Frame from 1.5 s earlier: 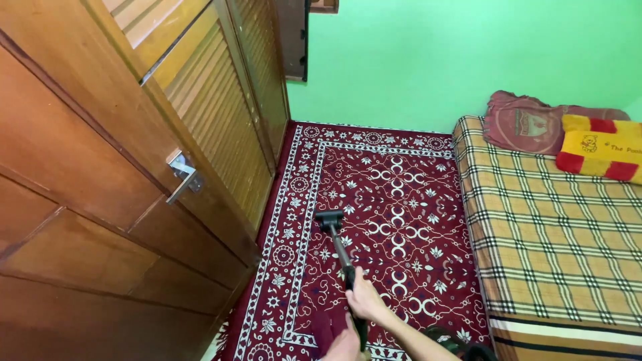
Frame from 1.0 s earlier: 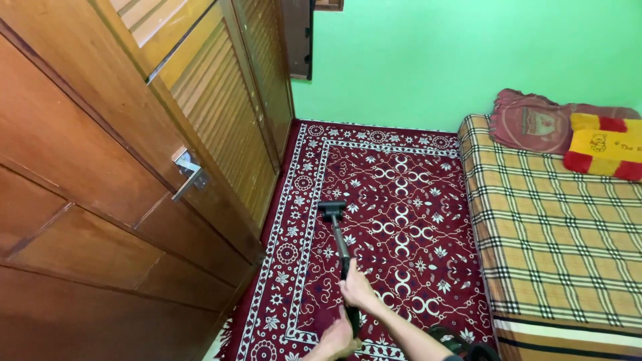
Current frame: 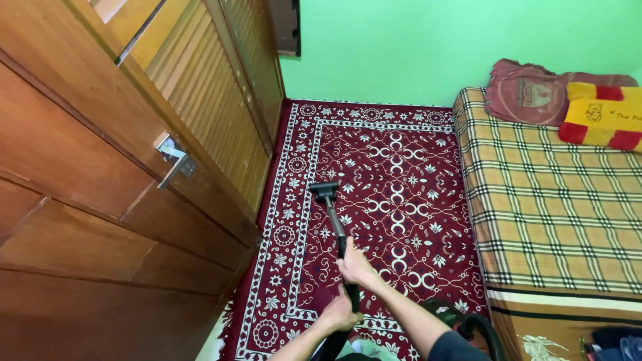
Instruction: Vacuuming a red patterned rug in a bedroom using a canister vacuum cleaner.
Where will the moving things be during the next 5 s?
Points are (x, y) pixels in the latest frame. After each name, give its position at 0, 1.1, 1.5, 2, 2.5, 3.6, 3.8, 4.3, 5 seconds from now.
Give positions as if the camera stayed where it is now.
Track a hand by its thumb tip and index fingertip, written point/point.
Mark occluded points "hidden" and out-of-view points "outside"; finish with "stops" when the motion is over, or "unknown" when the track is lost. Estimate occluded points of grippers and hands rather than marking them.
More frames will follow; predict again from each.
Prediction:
vacuum wand with black floor nozzle and hose: (340, 236) (331, 222) (330, 248) (340, 242) (349, 213) (323, 273) (327, 237) (333, 197) (321, 259)
left hand: (361, 316)/(338, 284) (356, 295)/(334, 272) (359, 338)/(337, 305) (369, 331)/(344, 301) (378, 292)/(354, 273) outside/(327, 350) (342, 324)/(329, 298) (344, 274)/(329, 256) (334, 356)/(313, 328)
right hand: (341, 262)/(342, 249) (330, 252)/(338, 232) (333, 284)/(341, 264) (341, 280)/(347, 261) (346, 249)/(352, 231) (310, 319)/(324, 299) (313, 274)/(329, 255) (316, 224)/(330, 206) (299, 310)/(315, 278)

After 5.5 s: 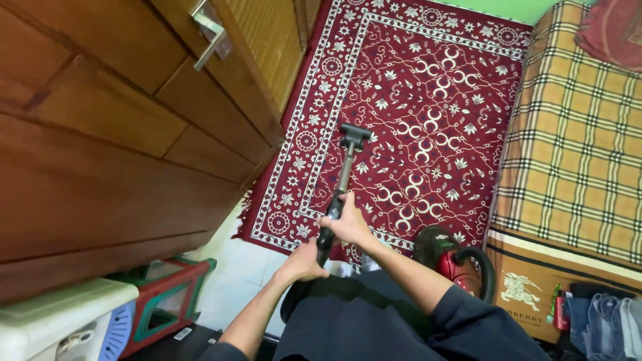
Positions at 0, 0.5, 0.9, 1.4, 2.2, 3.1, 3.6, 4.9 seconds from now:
vacuum wand with black floor nozzle and hose: (342, 188) (378, 137) (394, 86) (384, 107) (326, 179) (399, 82) (400, 101) (374, 130)
left hand: (334, 278)/(318, 241) (387, 213)/(368, 191) (403, 158)/(385, 145) (379, 186)/(366, 170) (300, 262)/(307, 235) (391, 162)/(377, 145) (390, 180)/(377, 165) (358, 204)/(350, 190)
right hand: (317, 221)/(337, 198) (369, 162)/(382, 149) (384, 112)/(393, 99) (372, 136)/(382, 120) (294, 215)/(313, 189) (386, 110)/(402, 92) (391, 130)/(403, 117) (349, 153)/(370, 143)

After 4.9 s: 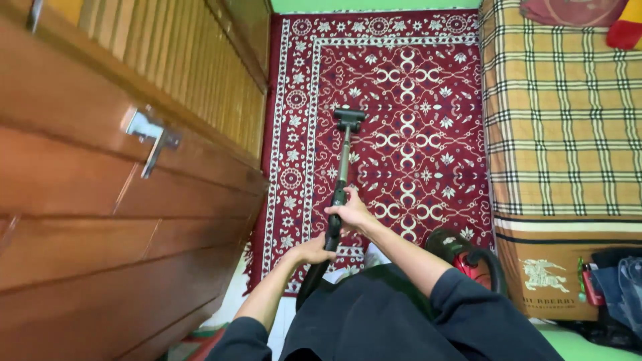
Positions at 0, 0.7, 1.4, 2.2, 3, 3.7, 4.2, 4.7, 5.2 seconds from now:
vacuum wand with black floor nozzle and hose: (342, 178) (364, 126) (318, 245) (343, 182) (366, 170) (333, 269) (337, 230) (378, 161) (373, 194)
left hand: (346, 258)/(336, 242) (366, 212)/(354, 177) (298, 347)/(297, 297) (336, 266)/(328, 236) (374, 258)/(356, 232) outside/(315, 336) (332, 318)/(322, 290) (380, 244)/(366, 223) (374, 283)/(360, 249)
right hand: (322, 212)/(343, 192) (354, 158)/(366, 146) (294, 285)/(314, 262) (320, 211)/(342, 192) (348, 204)/(365, 183) (309, 309)/(336, 281) (311, 264)/(338, 245) (362, 193)/(380, 183) (355, 226)/(368, 225)

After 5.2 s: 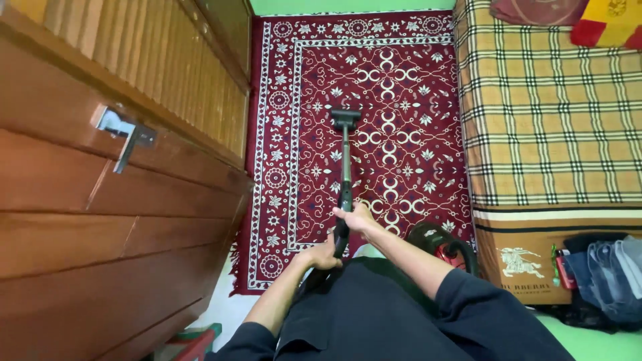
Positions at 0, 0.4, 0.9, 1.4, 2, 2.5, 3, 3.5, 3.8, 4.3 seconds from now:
vacuum wand with black floor nozzle and hose: (346, 179) (311, 247) (322, 219) (364, 161) (376, 198) (344, 255) (362, 192) (388, 164) (385, 177) (369, 231)
left hand: (348, 263)/(336, 233) (290, 352)/(292, 308) (312, 309)/(308, 269) (373, 243)/(360, 213) (385, 291)/(372, 254) outside/(327, 313) (354, 283)/(346, 241) (380, 261)/(373, 230) (366, 283)/(364, 265) (327, 349)/(333, 333)
right hand: (329, 210)/(343, 210) (286, 287)/(297, 287) (301, 245)/(311, 251) (351, 188)/(360, 193) (364, 229)/(373, 233) (322, 285)/(332, 288) (344, 212)/(350, 221) (377, 187)/(384, 193) (374, 202)/(382, 207) (352, 256)/(358, 260)

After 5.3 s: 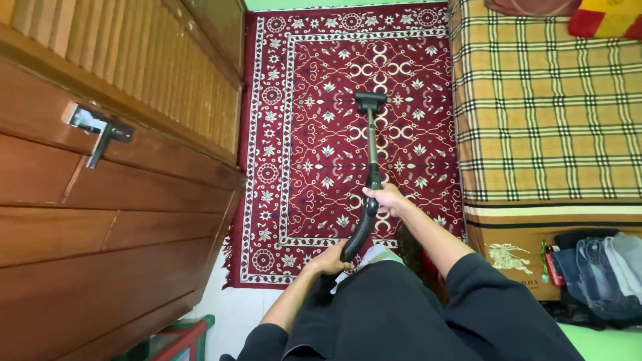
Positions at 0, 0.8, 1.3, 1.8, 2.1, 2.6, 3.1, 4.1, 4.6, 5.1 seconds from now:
vacuum wand with black floor nozzle and hose: (373, 163) (332, 221) (353, 179) (381, 177) (370, 198) (343, 225) (371, 164) (389, 140) (403, 156) (378, 161)
left hand: (356, 269)/(352, 243) (283, 332)/(296, 304) (322, 278)/(318, 250) (347, 288)/(345, 269) (321, 312)/(324, 295) (287, 328)/(293, 309) (327, 267)/(332, 248) (358, 232)/(351, 219) (369, 215)/(368, 218) (374, 187)/(371, 194)
right hand: (363, 189)/(371, 193) (309, 245)/(316, 250) (335, 196)/(344, 200) (372, 200)/(380, 203) (357, 222)/(365, 225) (318, 256)/(323, 252) (350, 188)/(357, 191) (370, 168)/(376, 170) (390, 184)/(393, 186) (362, 204)/(370, 193)

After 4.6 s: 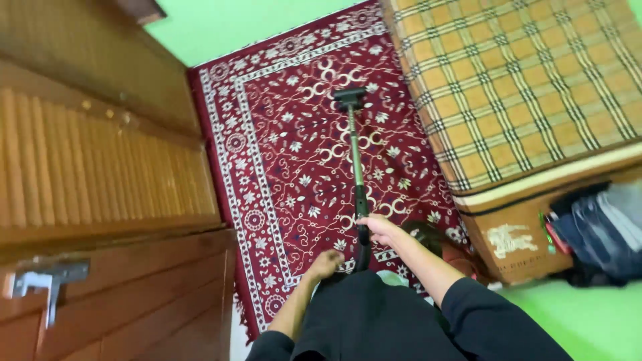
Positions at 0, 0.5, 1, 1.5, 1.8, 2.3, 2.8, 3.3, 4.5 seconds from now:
vacuum wand with black floor nozzle and hose: (359, 186) (335, 200) (338, 190) (366, 193) (382, 229) (380, 234) (393, 238) (393, 203) (443, 224)
left hand: (344, 254)/(345, 256) (339, 227)/(340, 232) (341, 207)/(342, 218) (371, 202)/(372, 215) (389, 239)/(387, 250) (391, 256)/(371, 247) (421, 289)/(409, 271) (421, 250)/(408, 237) (486, 255)/(462, 253)
right hand: (353, 219)/(360, 216) (329, 251)/(336, 235) (316, 270)/(332, 261) (369, 285)/(377, 280) (390, 330)/(395, 320) (381, 318)/(394, 307) (401, 325)/(414, 315) (410, 288)/(419, 263) (482, 310)/(483, 281)

